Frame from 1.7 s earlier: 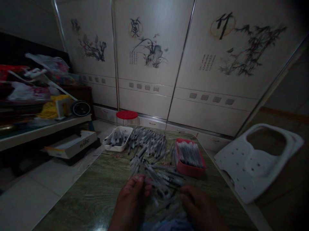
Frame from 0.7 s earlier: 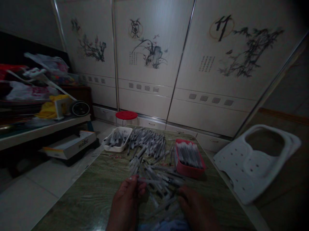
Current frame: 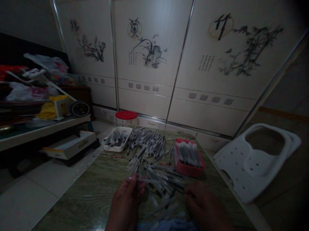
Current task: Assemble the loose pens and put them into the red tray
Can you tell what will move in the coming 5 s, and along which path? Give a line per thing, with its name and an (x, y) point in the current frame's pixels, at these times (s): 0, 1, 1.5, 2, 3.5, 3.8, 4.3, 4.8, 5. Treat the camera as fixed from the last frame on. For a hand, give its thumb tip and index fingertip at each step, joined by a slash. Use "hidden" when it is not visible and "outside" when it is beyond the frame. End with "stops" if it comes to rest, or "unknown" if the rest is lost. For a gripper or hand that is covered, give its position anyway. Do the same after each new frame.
translucent pen barrel: (145, 180) (155, 189) (156, 191) (154, 190) (146, 177) (146, 177) (146, 180) (152, 183) (153, 183)
thin pen refill: (176, 187) (169, 198) hidden hidden hidden hidden hidden hidden hidden
left hand: (137, 176)/(139, 179) (148, 181)/(148, 183) (148, 184)/(147, 182) (147, 184)/(149, 183) (135, 180)/(135, 177) (135, 179)/(135, 176) (138, 180)/(138, 177) (142, 180)/(142, 178) (142, 180)/(142, 178)
right hand: (189, 196)/(184, 198) (178, 203)/(175, 203) (174, 191)/(170, 192) (170, 203)/(168, 197) (165, 193)/(161, 197) (159, 193)/(155, 195) (167, 195)/(167, 197) (170, 194)/(171, 197) (170, 194)/(170, 196)

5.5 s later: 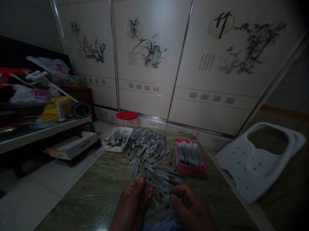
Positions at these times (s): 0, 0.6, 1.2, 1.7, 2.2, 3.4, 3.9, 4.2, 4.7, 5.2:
right hand: (171, 195)/(170, 199) (171, 197)/(170, 200) (172, 192)/(172, 206) (173, 192)/(171, 200) (172, 194)/(171, 205) (174, 195)/(171, 203) (176, 190)/(174, 211) (174, 198)/(170, 205) (176, 190)/(171, 210) (171, 198)/(172, 217)

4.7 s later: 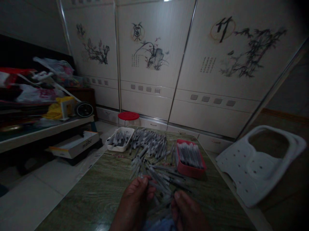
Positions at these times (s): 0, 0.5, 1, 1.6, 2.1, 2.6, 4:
translucent pen barrel: (156, 186) (156, 187) (161, 186) (187, 189) (184, 193) (184, 195) (199, 184)
left hand: (149, 178)/(149, 180) (148, 179)/(149, 181) (152, 180)/(153, 181) (162, 200)/(170, 198) (164, 200)/(168, 203) (161, 200)/(165, 204) (197, 221)/outside
right hand: (176, 189)/(171, 208) (172, 196)/(173, 214) (177, 188)/(173, 204) (203, 185)/(199, 191) (201, 190)/(197, 195) (198, 191)/(195, 195) (217, 188)/(214, 190)

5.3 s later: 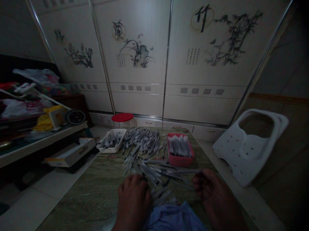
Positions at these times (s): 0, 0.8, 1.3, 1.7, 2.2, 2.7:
translucent pen barrel: (186, 171) (184, 173) (183, 172) (183, 172) (182, 173) (177, 176)
left hand: (146, 191)/(149, 191) (147, 187)/(150, 189) (150, 191)/(154, 191) (151, 192)/(155, 193) (151, 190)/(155, 191) (143, 177)/(146, 171)
right hand: (202, 169)/(199, 176) (200, 170)/(196, 176) (198, 171)/(195, 177) (200, 172)/(196, 178) (198, 171)/(194, 177) (195, 173)/(189, 179)

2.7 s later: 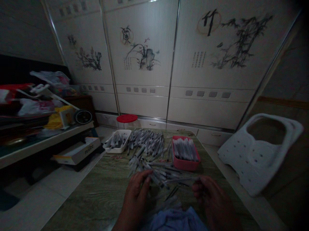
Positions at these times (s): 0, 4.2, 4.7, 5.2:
translucent pen barrel: (183, 180) (174, 164) (174, 149) hidden
left hand: (149, 178)/(152, 173) (130, 169)/(130, 166) (125, 171)/(127, 170) (123, 172)/(125, 171)
right hand: (202, 177)/(196, 184) (176, 175)/(175, 181) (176, 148)/(179, 146) (177, 148)/(179, 149)

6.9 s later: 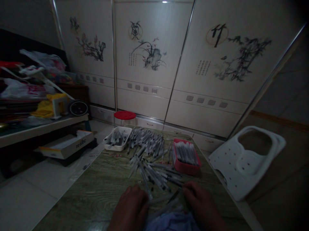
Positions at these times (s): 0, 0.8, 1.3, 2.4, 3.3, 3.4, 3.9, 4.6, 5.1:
translucent pen barrel: (158, 200) (155, 193) (138, 185) stops
thin pen refill: hidden hidden hidden (168, 205) (158, 210) (155, 207) (156, 192) (162, 192) (162, 193)
left hand: (146, 205)/(148, 207) (146, 183)/(150, 187) (133, 175)/(137, 178) (136, 176)/(140, 178) (135, 177)/(139, 180) (134, 177)/(139, 180) (135, 177)/(139, 180) (136, 176)/(141, 181) (137, 177)/(141, 182)

